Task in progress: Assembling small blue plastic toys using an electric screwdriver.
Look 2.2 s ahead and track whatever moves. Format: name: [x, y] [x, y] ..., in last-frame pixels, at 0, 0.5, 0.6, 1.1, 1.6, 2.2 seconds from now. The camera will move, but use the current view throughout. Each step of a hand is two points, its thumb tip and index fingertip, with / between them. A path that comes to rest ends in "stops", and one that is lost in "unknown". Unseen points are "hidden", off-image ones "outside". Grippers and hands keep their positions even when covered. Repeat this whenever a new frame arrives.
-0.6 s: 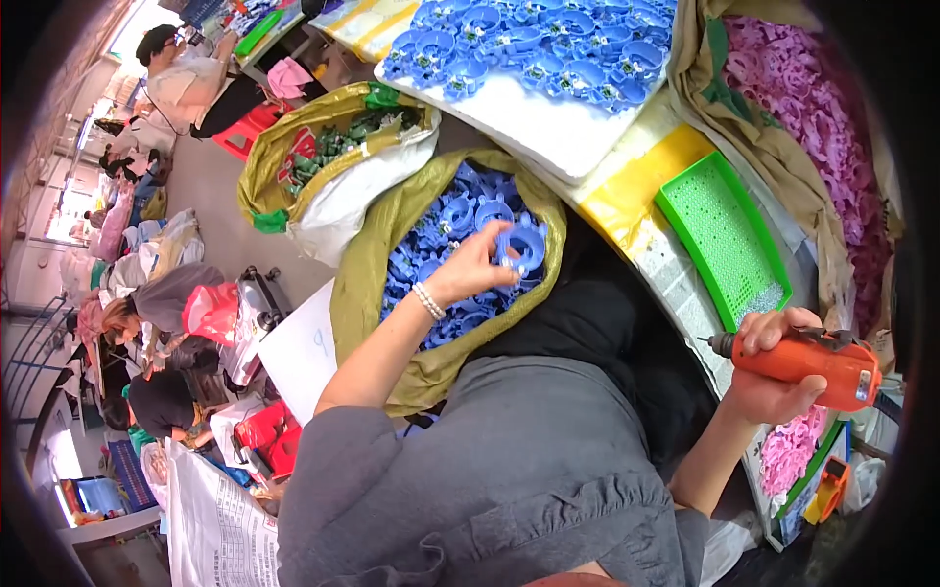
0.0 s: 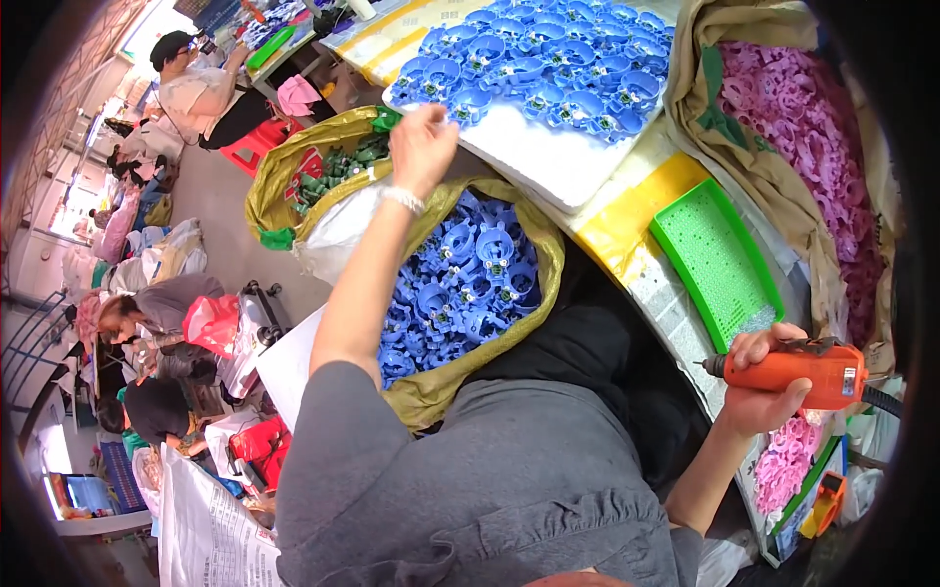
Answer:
orange electric screwdriver: [795, 371] [797, 372] [799, 375] [827, 336] [809, 326] [806, 327]
blue plastic toy shell: [421, 85] [432, 79] [430, 77] [575, 182] [687, 316] [694, 320]
left hand: [456, 127]/[446, 117] [448, 91]/[423, 80] [446, 91]/[419, 75] [569, 205]/[571, 173] [676, 344]/[683, 319] [680, 351]/[687, 321]
right hand: [810, 394]/[783, 323] [810, 391]/[783, 328] [812, 392]/[786, 329] [828, 337]/[803, 296] [811, 349]/[801, 300] [806, 351]/[796, 306]

